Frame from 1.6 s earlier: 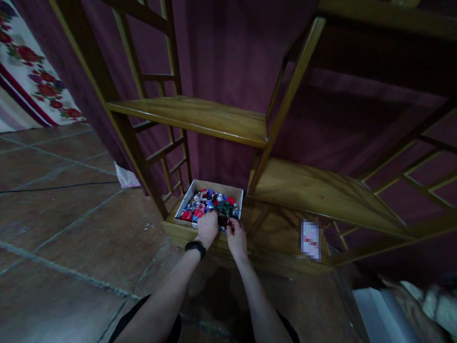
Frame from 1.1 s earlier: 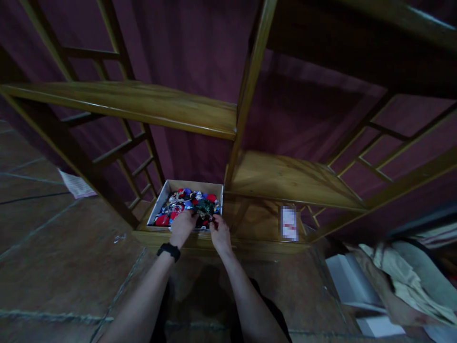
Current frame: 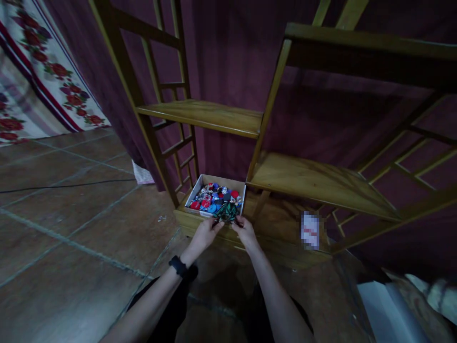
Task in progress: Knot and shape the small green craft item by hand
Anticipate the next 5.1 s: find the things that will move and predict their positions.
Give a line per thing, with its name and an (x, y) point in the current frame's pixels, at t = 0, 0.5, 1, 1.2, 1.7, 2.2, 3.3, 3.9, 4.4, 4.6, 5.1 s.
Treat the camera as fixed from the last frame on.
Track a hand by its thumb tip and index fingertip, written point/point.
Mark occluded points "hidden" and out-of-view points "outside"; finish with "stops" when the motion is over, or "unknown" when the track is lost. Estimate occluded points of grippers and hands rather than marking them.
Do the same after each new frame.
small green craft figurine: (228, 212) (237, 228) (242, 224) (243, 227) (246, 233) (239, 228) (231, 218) (231, 215) stops
left hand: (222, 225)/(220, 226) (232, 239)/(224, 243) (236, 236)/(232, 233) (237, 239)/(233, 236) (233, 243)/(237, 231) (230, 236)/(231, 232) (228, 230)/(226, 226) (224, 224)/(226, 218) (225, 223)/(226, 219) (226, 225)/(228, 220) (228, 228)/(230, 223)
right hand: (232, 224)/(232, 218) (239, 238)/(241, 231) unknown

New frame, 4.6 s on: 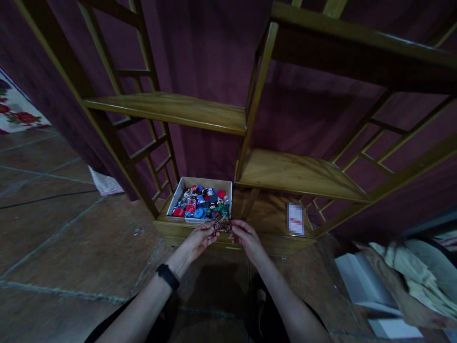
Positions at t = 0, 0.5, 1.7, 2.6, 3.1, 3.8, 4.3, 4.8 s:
small green craft figurine: (222, 217) (224, 217) (223, 217) (227, 218) (221, 221) (216, 230) (220, 233) (225, 254)
left hand: (217, 230)/(219, 224) (220, 232)/(222, 227) (218, 226)/(220, 217) (218, 227)/(217, 218) (211, 224)/(212, 220) (212, 232)/(214, 221) (210, 244)/(214, 237) (225, 281)/(224, 260)
right hand: (235, 228)/(232, 224) (234, 227)/(234, 227) (233, 228)/(232, 224) (226, 234)/(228, 225) (225, 233)/(223, 229) (217, 242)/(215, 237) (222, 247)/(219, 240) (234, 271)/(232, 255)

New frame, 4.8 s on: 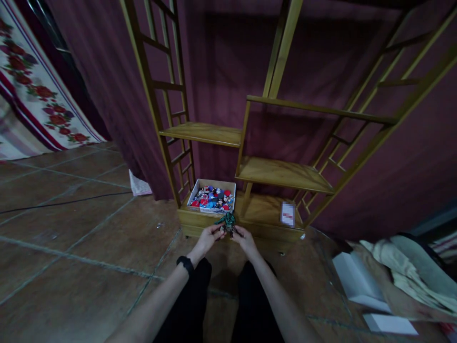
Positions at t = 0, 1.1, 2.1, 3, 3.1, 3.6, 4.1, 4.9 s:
small green craft figurine: (228, 222) (236, 231) (237, 226) (232, 228) (232, 228) (232, 227) (234, 226) (234, 224)
left hand: (227, 233)/(227, 226) (234, 243)/(228, 237) (234, 239)/(231, 235) (227, 235)/(229, 234) (227, 235)/(229, 234) (227, 235)/(230, 233) (231, 237)/(231, 228) (229, 236)/(231, 229)
right hand: (233, 233)/(232, 227) (241, 240)/(241, 238) (240, 237)/(240, 234) (237, 239)/(235, 235) (236, 239)/(235, 235) (238, 238)/(236, 233) (241, 235)/(241, 229) (246, 234)/(243, 231)

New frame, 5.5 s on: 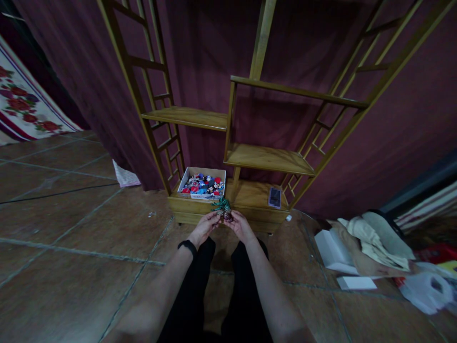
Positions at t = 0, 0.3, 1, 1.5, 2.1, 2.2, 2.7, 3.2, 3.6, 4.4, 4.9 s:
small green craft figurine: (224, 207) (224, 207) (224, 207) (224, 207) (228, 207) (228, 207) (229, 209) (230, 212) (232, 212) (234, 210) (236, 211)
left hand: (221, 218)/(222, 213) (222, 219)/(222, 215) (221, 218)/(221, 214) (222, 218)/(218, 213) (222, 215)/(222, 214) (222, 216)/(223, 215) (225, 220)/(223, 216) (228, 223)/(223, 217) (228, 224)/(225, 222) (228, 222)/(228, 215) (229, 222)/(230, 215)

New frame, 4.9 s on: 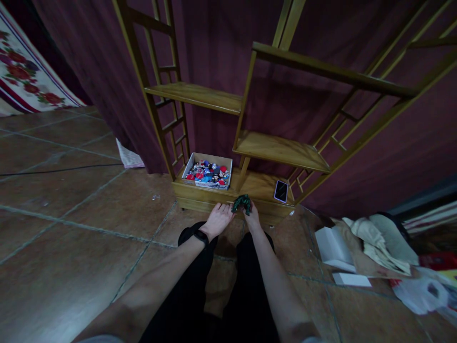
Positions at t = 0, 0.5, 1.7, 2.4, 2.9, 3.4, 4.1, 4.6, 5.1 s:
small green craft figurine: (243, 203) (242, 203) (237, 199) (235, 195) (235, 194) (236, 195) (232, 199) (231, 199) (235, 196)
left hand: (235, 215)/(236, 207) (235, 215)/(233, 212) (234, 209)/(231, 211) (230, 204)/(229, 207) (231, 205)/(230, 207) (229, 203)/(228, 207) (228, 203)/(228, 202) (228, 203)/(229, 201) (231, 206)/(232, 200)
right hand: (243, 209)/(243, 200) (241, 209)/(244, 202) (238, 208)/(237, 207) (242, 206)/(244, 204) (241, 207)/(245, 205) (242, 206)/(245, 205) (235, 212)/(234, 207) (235, 211)/(233, 206) (241, 207)/(243, 204)

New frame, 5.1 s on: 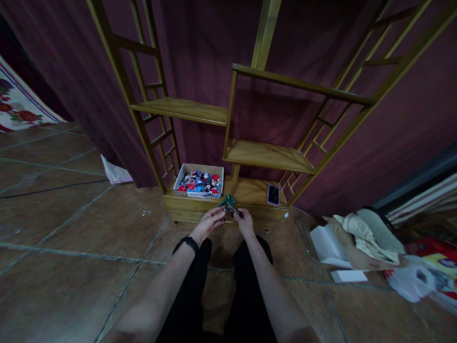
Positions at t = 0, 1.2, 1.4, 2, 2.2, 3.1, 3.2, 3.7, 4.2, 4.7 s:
small green craft figurine: (228, 204) (222, 204) (224, 204) (226, 203) (227, 203) (230, 206) (231, 206) (230, 207) (231, 209) (236, 211)

